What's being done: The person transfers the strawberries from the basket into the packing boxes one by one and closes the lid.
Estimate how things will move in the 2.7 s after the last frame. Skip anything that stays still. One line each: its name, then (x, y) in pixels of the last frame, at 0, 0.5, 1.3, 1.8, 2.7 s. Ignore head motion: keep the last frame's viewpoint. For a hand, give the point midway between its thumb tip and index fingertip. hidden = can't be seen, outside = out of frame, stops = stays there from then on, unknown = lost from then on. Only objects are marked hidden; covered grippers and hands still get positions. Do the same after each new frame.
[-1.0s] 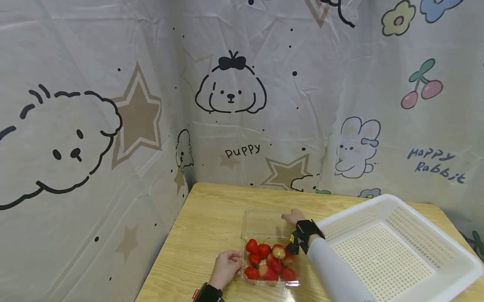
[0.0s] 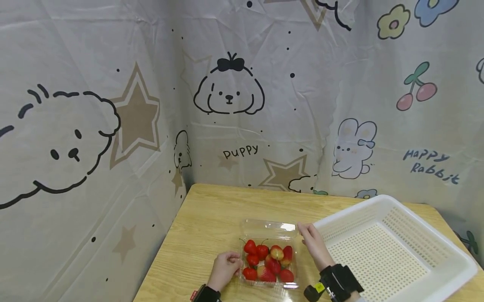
left hand: (237, 256) (235, 254) (235, 262) (238, 266) unknown
right hand: (291, 223) (293, 251) (290, 272) (288, 270) unknown

